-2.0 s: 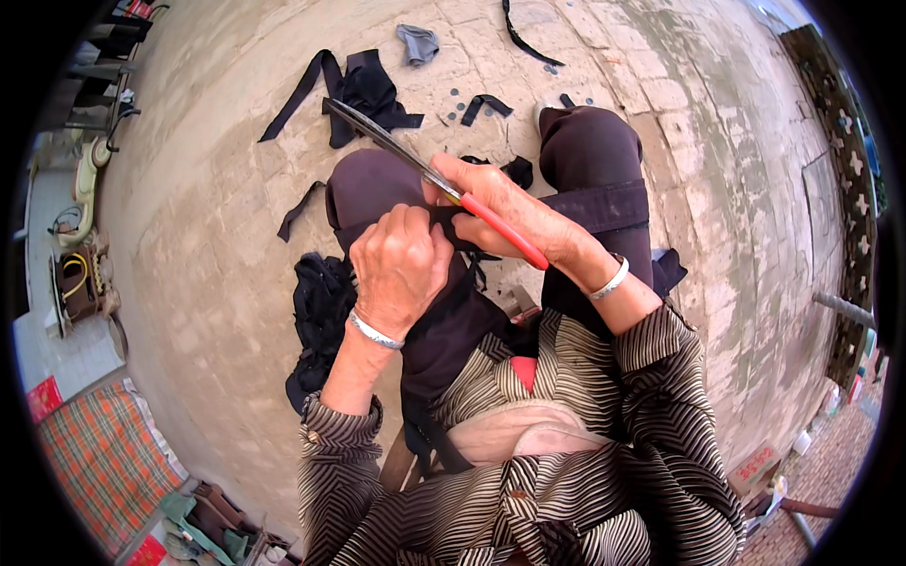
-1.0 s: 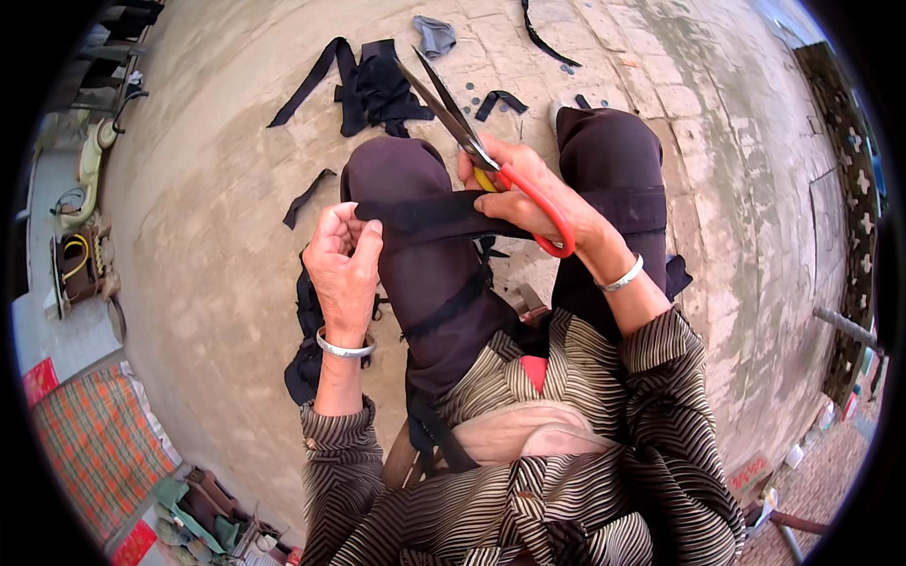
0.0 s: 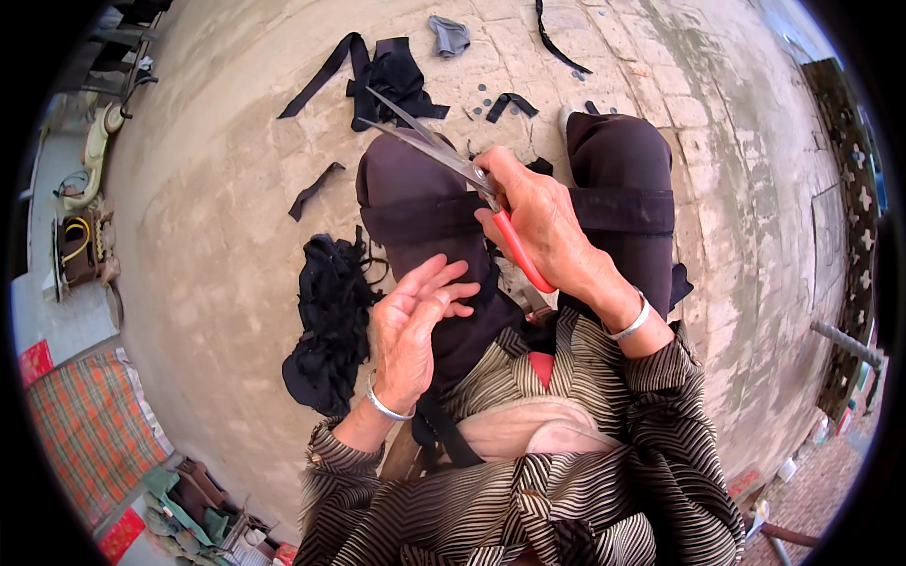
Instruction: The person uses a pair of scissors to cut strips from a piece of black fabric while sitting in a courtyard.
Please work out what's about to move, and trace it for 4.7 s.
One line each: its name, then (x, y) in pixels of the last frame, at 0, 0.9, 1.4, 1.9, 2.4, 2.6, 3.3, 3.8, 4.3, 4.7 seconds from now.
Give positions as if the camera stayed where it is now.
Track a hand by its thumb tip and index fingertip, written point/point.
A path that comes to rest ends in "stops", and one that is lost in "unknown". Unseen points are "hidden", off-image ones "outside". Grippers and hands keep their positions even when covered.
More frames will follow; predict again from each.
scissors with red and yellow handles: (483, 185) (543, 166) (557, 292) (563, 275) (567, 264) (557, 254) (538, 240) stops
long black fabric strip: (464, 215) (498, 225) (533, 222) (535, 218) (542, 215) (540, 214) (539, 205) stops
left hand: (446, 291)/(450, 260) (435, 229)/(435, 249) (443, 230)/(444, 241) (442, 231)/(441, 239) (446, 232)/(449, 242) (446, 235)/(455, 240) (452, 237)/(461, 233) (450, 239)/(449, 229) (448, 242)/(443, 218) (443, 248)/(436, 228)
right hand: (483, 208)/(493, 173) (537, 206)/(545, 170) (558, 316)/(577, 293) (564, 298)/(581, 270) (565, 291)/(584, 259) (552, 285)/(571, 247) (529, 286)/(551, 226) (525, 293)/(554, 240) (520, 296)/(555, 245) (517, 296)/(553, 244)

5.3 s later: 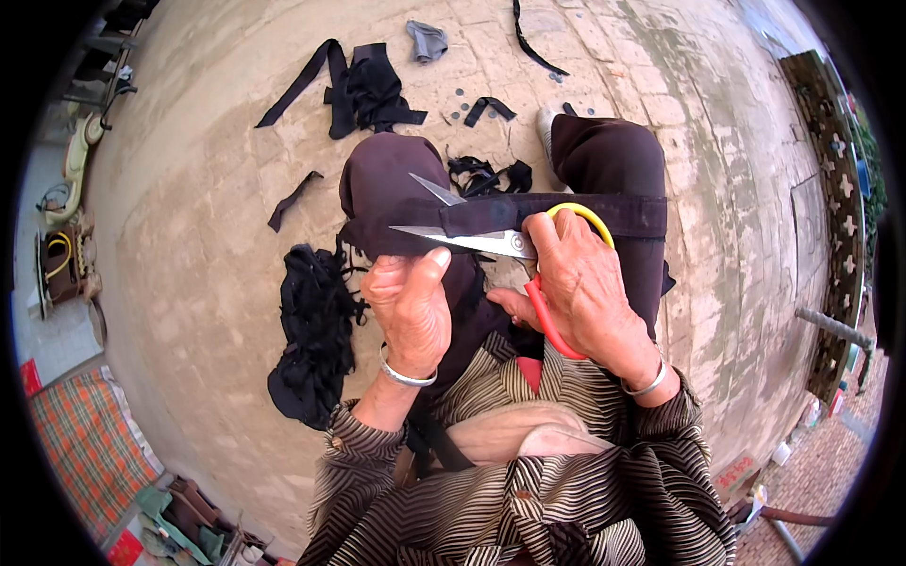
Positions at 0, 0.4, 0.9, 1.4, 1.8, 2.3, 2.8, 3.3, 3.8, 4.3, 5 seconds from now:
scissors with red and yellow handles: (517, 243) (517, 240) (521, 237) (515, 239) (517, 239) (522, 238) (506, 231) (544, 188) (540, 141) (504, 149) (608, 55)
long black fabric strip: (527, 208) (528, 206) (525, 206) (524, 205) (525, 207) (460, 248) (460, 252) (484, 235) (504, 233) (492, 238) (511, 257)
short black fabric piece: hidden hidden hidden hidden (481, 220) (481, 220) (481, 220) (465, 175) (476, 189) (475, 193) (572, 75)
left hand: (439, 256)/(429, 239) (438, 261)/(430, 244) (434, 252)/(422, 259) (435, 252)/(429, 251) (437, 260)/(431, 243) (434, 260)/(427, 256) (432, 264)/(426, 241) (437, 267)/(429, 263) (423, 250)/(416, 258) (439, 232)/(452, 200) (440, 233)/(461, 220)
right hand: (502, 294)/(537, 243) (502, 289)/(537, 241) (509, 288)/(539, 238) (503, 282)/(535, 236) (503, 281)/(537, 236) (509, 276)/(541, 231) (495, 275)/(528, 228) (516, 241)/(556, 193) (525, 179)/(517, 138) (501, 196)/(479, 160) (605, 74)/(612, 50)

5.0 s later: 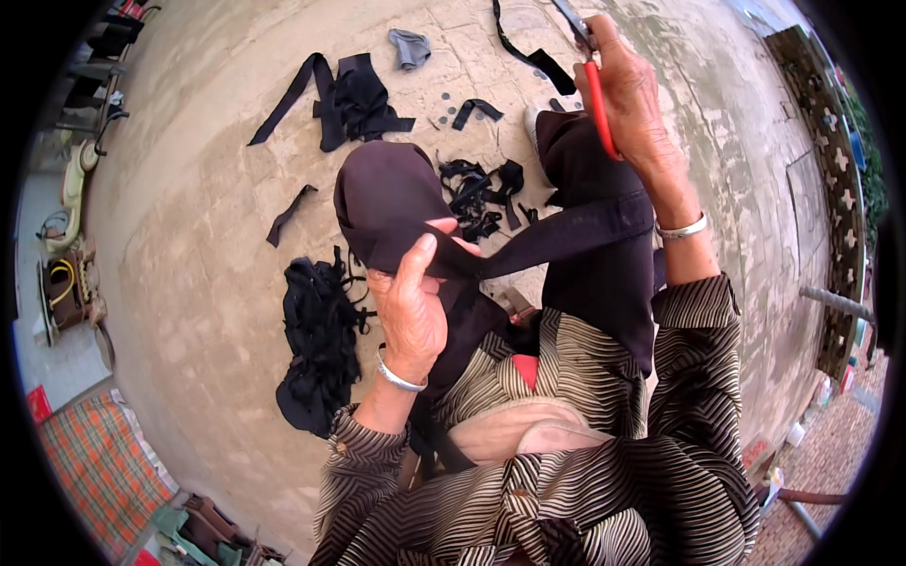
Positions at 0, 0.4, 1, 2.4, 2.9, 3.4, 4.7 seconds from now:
scissors with red and yellow handles: (587, 50) (665, 136) (509, 222) (538, 212) (519, 218) (604, 161) (634, 140)
long black fabric strip: (503, 258) (503, 231) (473, 238) (487, 234) (480, 228) (514, 242) (511, 238)
short black fabric piece: (553, 72) (526, 129) stops
left hand: (431, 238)/(452, 223) (409, 224)/(405, 185) (451, 238)/(408, 193) (464, 235)/(457, 220) (472, 237)/(472, 230) (459, 257)/(442, 237) (453, 248)/(451, 254)
right hand: (586, 69)/(590, 45) (611, 150)/(626, 115) (504, 239)/(504, 203) (514, 226)/(520, 193) (506, 230)/(508, 192) (581, 180)/(589, 149) (596, 151)/(613, 131)

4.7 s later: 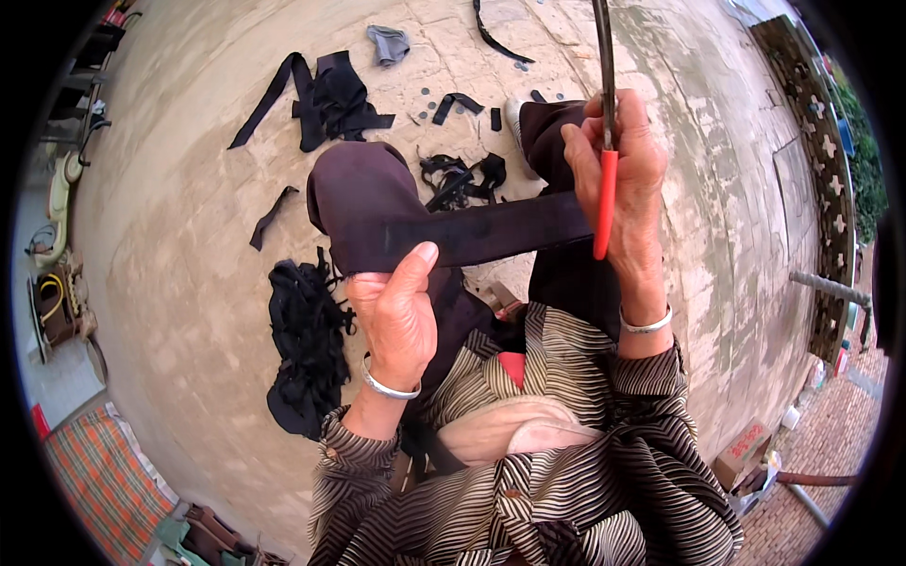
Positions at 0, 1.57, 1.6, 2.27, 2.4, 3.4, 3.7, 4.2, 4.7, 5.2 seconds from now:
scissors with red and yellow handles: (610, 125) (624, 139) (624, 140) (479, 218) (462, 236) (496, 174) (485, 183) (455, 239) (544, 218) (528, 231)
long black fabric strip: (484, 233) (486, 227) (486, 227) (449, 245) (566, 211) (471, 243) (473, 254) (589, 224) (482, 238) (475, 239)
left hand: (425, 247)/(423, 254) (411, 242)/(409, 253) (413, 242)/(411, 250) (433, 240)/(433, 240) (434, 246)/(433, 229) (438, 249)/(433, 252) (436, 253)/(444, 268) (424, 222)/(472, 247) (435, 228)/(460, 237) (436, 232)/(458, 231)
right hand: (571, 137)/(588, 115) (587, 153)/(594, 135) (585, 156)/(593, 137) (478, 236)/(476, 197) (465, 244)/(462, 211) (497, 218)/(487, 176) (492, 234)/(476, 194) (470, 260)/(470, 225) (527, 245)/(525, 203) (507, 246)/(513, 210)

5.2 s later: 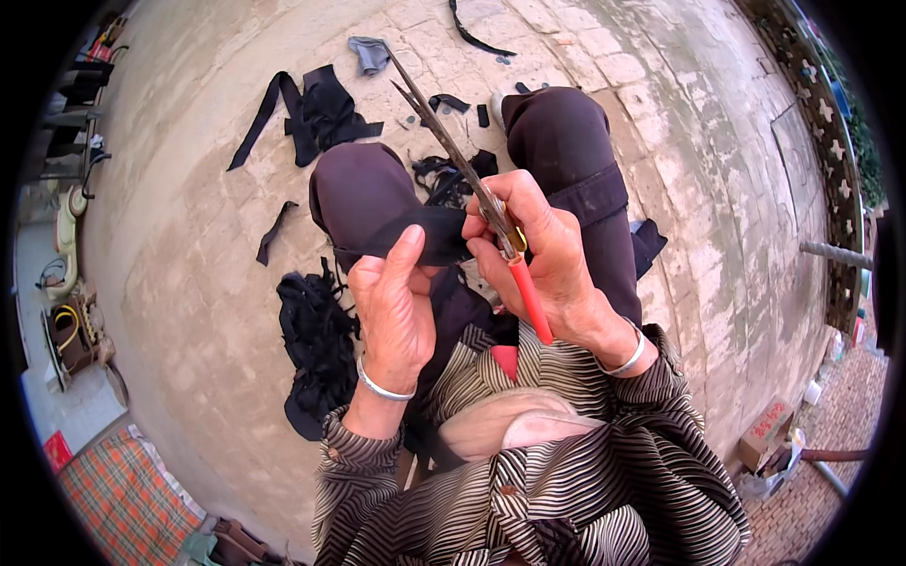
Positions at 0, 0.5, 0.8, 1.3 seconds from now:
scissors with red and yellow handles: (498, 222) (493, 230) (449, 253) (523, 167)
long black fabric strip: (447, 235) (445, 231) (427, 215) (464, 228)
right hand: (481, 239)/(480, 203) (475, 241)/(474, 197) (451, 255)/(449, 223) (508, 181)/(511, 140)

